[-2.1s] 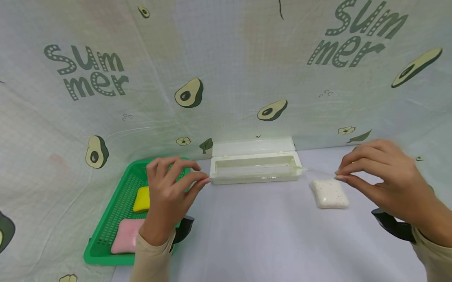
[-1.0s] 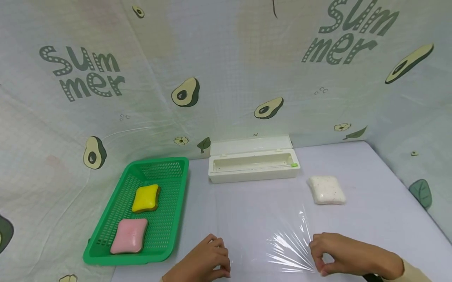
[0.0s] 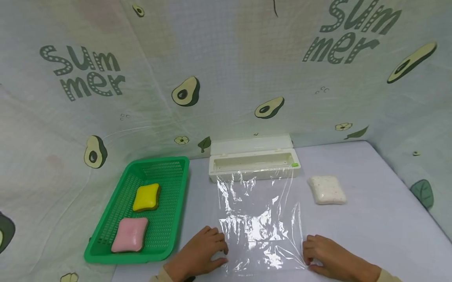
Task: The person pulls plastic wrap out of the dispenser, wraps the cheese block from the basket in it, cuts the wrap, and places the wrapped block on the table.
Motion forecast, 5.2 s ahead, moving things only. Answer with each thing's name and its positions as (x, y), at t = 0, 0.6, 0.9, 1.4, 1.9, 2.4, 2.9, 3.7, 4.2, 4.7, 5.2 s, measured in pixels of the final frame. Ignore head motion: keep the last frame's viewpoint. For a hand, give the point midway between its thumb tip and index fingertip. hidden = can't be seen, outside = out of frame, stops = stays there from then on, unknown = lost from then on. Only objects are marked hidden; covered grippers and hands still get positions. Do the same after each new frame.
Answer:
pink cheese block: (130, 235) (130, 235) (130, 235) (137, 234) (139, 225) (142, 216) (156, 200) (211, 202) (244, 220) (264, 232) (264, 234)
left hand: (228, 264) (173, 212) (150, 214) (141, 226) unknown

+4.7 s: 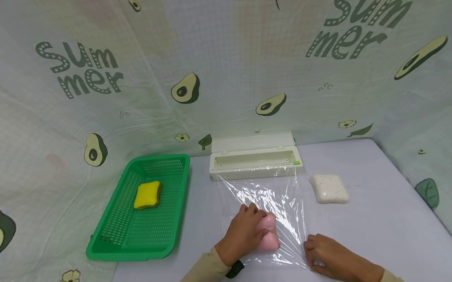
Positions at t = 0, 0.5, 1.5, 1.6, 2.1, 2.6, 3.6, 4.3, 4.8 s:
pink cheese block: (264, 233) (265, 234) (263, 230) (263, 230) (263, 230) (263, 230) (261, 221) (262, 221) (263, 218)
clear plastic wrap sheet: (263, 220) (263, 220) (262, 219) (262, 219) (262, 212) (261, 209) (260, 207) (259, 205) (258, 201)
left hand: (268, 227) (270, 227) (237, 266) (236, 266) (233, 245) (240, 240) (261, 242) (262, 241) (260, 227)
right hand: (315, 274) (315, 274) (315, 276) (315, 276) (311, 248) (305, 234) (276, 240) (274, 237) (275, 227)

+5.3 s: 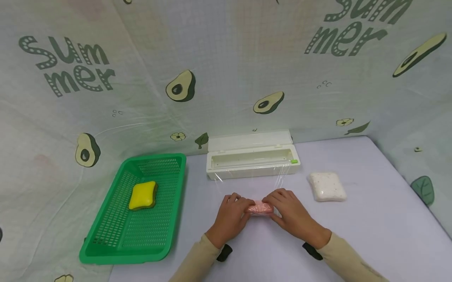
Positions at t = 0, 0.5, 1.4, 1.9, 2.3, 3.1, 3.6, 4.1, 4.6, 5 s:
pink cheese block: (260, 208) (259, 200) (256, 192) (256, 187) (256, 188) (256, 187) (256, 184) stops
clear plastic wrap sheet: (257, 195) (258, 192) (256, 189) (255, 186) (254, 186) (255, 186) (243, 187) stops
left hand: (255, 212) (255, 199) (255, 194) (254, 191) (253, 192) (254, 192) (281, 176) (295, 162) stops
right hand: (268, 212) (268, 197) (262, 195) (261, 192) (273, 181) (293, 164) stops

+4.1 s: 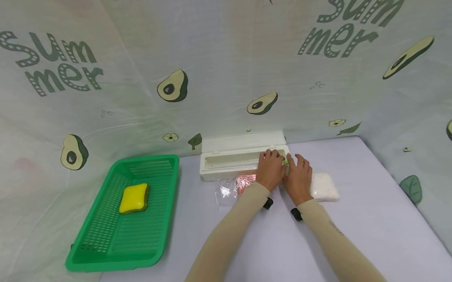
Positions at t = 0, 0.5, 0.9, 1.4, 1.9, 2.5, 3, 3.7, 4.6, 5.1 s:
left hand: (288, 162) (290, 161) (290, 162) (289, 162) (287, 164) (290, 162) (286, 164) (274, 164) (218, 169) (207, 170)

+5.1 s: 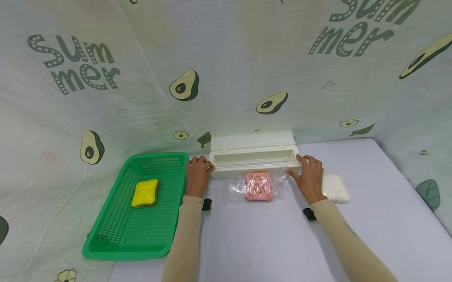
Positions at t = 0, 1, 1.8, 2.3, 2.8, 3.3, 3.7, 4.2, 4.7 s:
pink cheese block: (258, 186) (258, 186) (258, 186) (258, 187) (258, 196) (259, 197) (259, 197) (258, 203) (259, 207)
clear plastic wrap sheet: (258, 186) (256, 185) (256, 186) (256, 187) (257, 196) (256, 197) (258, 197) (257, 203) (259, 208)
left hand: (215, 168) (230, 170) (229, 170) (230, 178) (227, 189) (229, 192) (254, 199) (253, 205) (257, 215)
right hand: (296, 164) (289, 166) (287, 170) (287, 180) (289, 188) (290, 190) (266, 196) (266, 208) (277, 218)

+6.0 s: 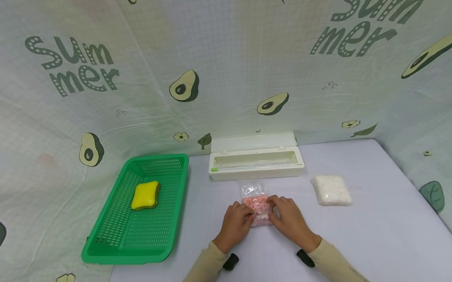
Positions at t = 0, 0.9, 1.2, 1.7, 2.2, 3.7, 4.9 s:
clear plastic wrap sheet: (256, 203) (255, 203) (256, 203) (257, 203) (256, 204) (258, 213) (259, 215)
left hand: (257, 219) (259, 223) (258, 220) (258, 227) (257, 219) (249, 202) (258, 220)
right hand: (271, 212) (268, 219) (266, 224) (267, 224) (267, 220) (267, 201) (266, 217)

